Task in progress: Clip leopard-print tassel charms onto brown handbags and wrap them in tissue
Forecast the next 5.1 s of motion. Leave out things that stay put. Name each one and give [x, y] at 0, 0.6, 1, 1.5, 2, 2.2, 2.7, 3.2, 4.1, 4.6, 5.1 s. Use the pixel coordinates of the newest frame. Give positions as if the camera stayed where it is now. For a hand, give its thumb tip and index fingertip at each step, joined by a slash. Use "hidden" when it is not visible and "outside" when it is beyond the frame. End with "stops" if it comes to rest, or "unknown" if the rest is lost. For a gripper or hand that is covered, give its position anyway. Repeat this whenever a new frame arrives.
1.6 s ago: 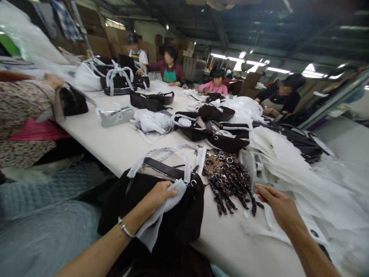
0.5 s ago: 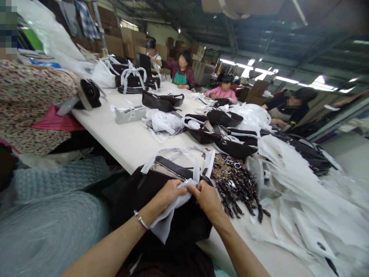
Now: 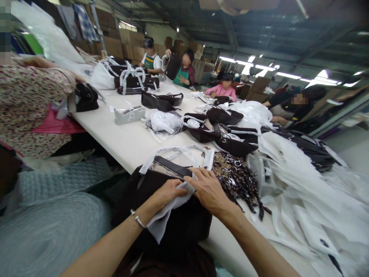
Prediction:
dark brown handbag with wrapped handles: [164, 209] [166, 211] [168, 210] [165, 212] [163, 210] [163, 209] [164, 207] [179, 191] [176, 189] stops
white tissue sheet: [168, 210] [161, 225] [162, 229] [164, 216] [169, 206] [167, 213] [169, 206] [190, 185] stops
left hand: [190, 194]/[188, 190] [179, 200]/[179, 194] [166, 217]/[165, 216] [162, 218]/[167, 205] [166, 209]/[164, 208] [163, 211]/[160, 210] [172, 203]/[164, 201] [191, 185]/[188, 181] [193, 188]/[187, 186] stops
right hand: [192, 187]/[187, 182] [180, 200]/[173, 195] [183, 218]/[172, 217] [169, 207]/[169, 194] [171, 202]/[176, 191] [170, 189]/[174, 184] [174, 170]/[180, 169] [192, 156]/[196, 157] unknown

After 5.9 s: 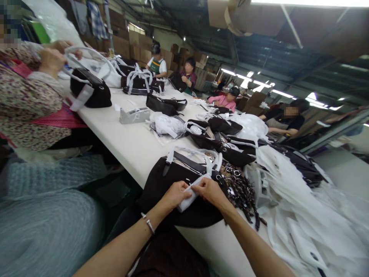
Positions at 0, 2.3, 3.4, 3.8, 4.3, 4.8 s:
dark brown handbag with wrapped handles: [183, 192] [177, 161] [173, 97] stops
white tissue sheet: [190, 195] [153, 130] hidden hidden hidden hidden
dark brown handbag with wrapped handles: [202, 136] [202, 136] [202, 136] [207, 127] [229, 86] [184, 223]
right hand: [193, 187]/[200, 190] [220, 96]/[216, 94] [210, 144]/[211, 136] [213, 126]/[213, 126] [265, 92]/[265, 93] [230, 253]/[211, 240]

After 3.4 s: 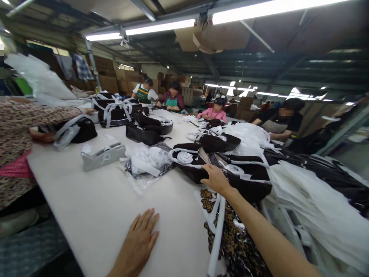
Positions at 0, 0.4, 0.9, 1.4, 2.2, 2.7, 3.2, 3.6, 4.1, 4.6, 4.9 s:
dark brown handbag with wrapped handles: [193, 164] [197, 153] [199, 110] outside outside outside hidden hidden outside outside outside
coiled strap wrapped in white: [184, 158] [184, 158] [184, 158] [184, 158] [157, 196] [171, 187] [171, 245] hidden hidden hidden hidden
left hand: [155, 230]/[159, 215] [155, 230]/[159, 215] [151, 228]/[155, 219] outside outside outside outside outside [169, 268]/[169, 274] [130, 232]/[133, 208] [140, 259]/[138, 236]
right hand: [203, 178]/[202, 166] [202, 152]/[202, 152] [265, 113]/[263, 113] unknown

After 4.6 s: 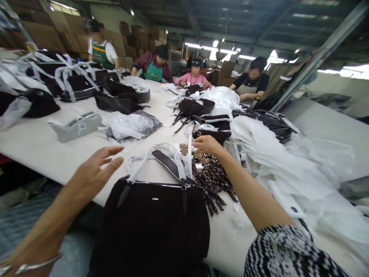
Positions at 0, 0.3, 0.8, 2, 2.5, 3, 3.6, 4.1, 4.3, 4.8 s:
dark brown handbag with wrapped handles: [153, 227] [153, 228] [152, 209] [146, 219] [146, 219] [146, 219] [146, 219] [146, 219] [151, 216] [152, 215]
leopard-print tassel charm: hidden hidden [218, 162] [172, 211] [163, 225] [166, 223] [169, 223] [176, 219] [187, 211] [186, 200]
left hand: [121, 158]/[120, 149] [136, 185]/[132, 176] [137, 162]/[133, 161] [169, 189]/[178, 196] [163, 204]/[163, 214] [162, 202]/[163, 210] [174, 203]/[171, 206] [182, 198]/[175, 204] [176, 181]/[175, 185] [187, 177]/[181, 180]
right hand: [194, 146]/[194, 145] [213, 165]/[210, 162] [219, 157]/[217, 160] [180, 187]/[180, 193] [166, 201]/[170, 208] [168, 215]/[169, 208] [175, 202]/[178, 211] [185, 198]/[184, 206] [187, 189]/[189, 198] [191, 183]/[191, 186]

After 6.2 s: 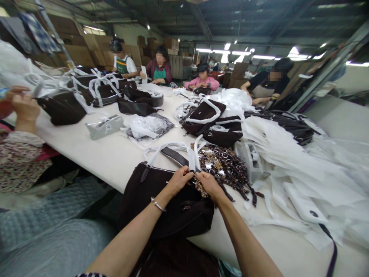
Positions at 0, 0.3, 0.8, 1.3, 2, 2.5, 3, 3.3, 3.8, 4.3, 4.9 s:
dark brown handbag with wrapped handles: [166, 203] [162, 211] [162, 212] [162, 212] [162, 212] [162, 212] [162, 212] [162, 212] [162, 212] [163, 208] [164, 207]
leopard-print tassel charm: [198, 190] [188, 188] [187, 196] [187, 195] [185, 195] [185, 195] [185, 195] [187, 198] [186, 190] [192, 189] [187, 194]
left hand: [196, 173]/[192, 176] [193, 170]/[189, 175] [195, 187]/[192, 191] [193, 192]/[191, 183] [254, 221]/[259, 227] [256, 227]/[255, 232] [242, 233]/[245, 243] [189, 182]/[192, 191] [209, 212]/[211, 223] [196, 197]/[191, 189] [189, 193]/[192, 186]
right hand: [196, 173]/[197, 180] [196, 180]/[196, 174] [206, 212]/[197, 207] [260, 224]/[252, 216] [268, 217]/[260, 210] [266, 215]/[261, 210] [269, 218]/[264, 210] [262, 216]/[261, 199] [212, 183]/[204, 182] [204, 189]/[201, 192] [204, 191]/[206, 196]

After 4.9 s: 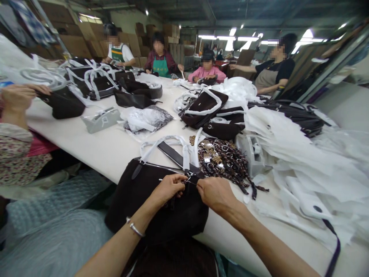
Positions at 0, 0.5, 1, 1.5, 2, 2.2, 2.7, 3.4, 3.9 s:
leopard-print tassel charm: [183, 187] [183, 188] [182, 192] [184, 192] [184, 193] [184, 193] [180, 198] [184, 193] [182, 191]
left hand: [185, 186]/[188, 179] [184, 188]/[189, 180] [183, 181]/[191, 181] [186, 181]/[187, 182] [184, 182]/[183, 182] [184, 181]/[184, 182] [188, 182]/[187, 183] [185, 179]/[186, 173] [185, 169]/[185, 164]
right hand: [199, 184]/[202, 190] [201, 185]/[201, 189] [196, 181]/[198, 185] [195, 182]/[198, 186] [193, 184]/[195, 186] [193, 185]/[195, 186] [192, 186]/[193, 186] [197, 182]/[193, 183] [205, 169]/[202, 170]

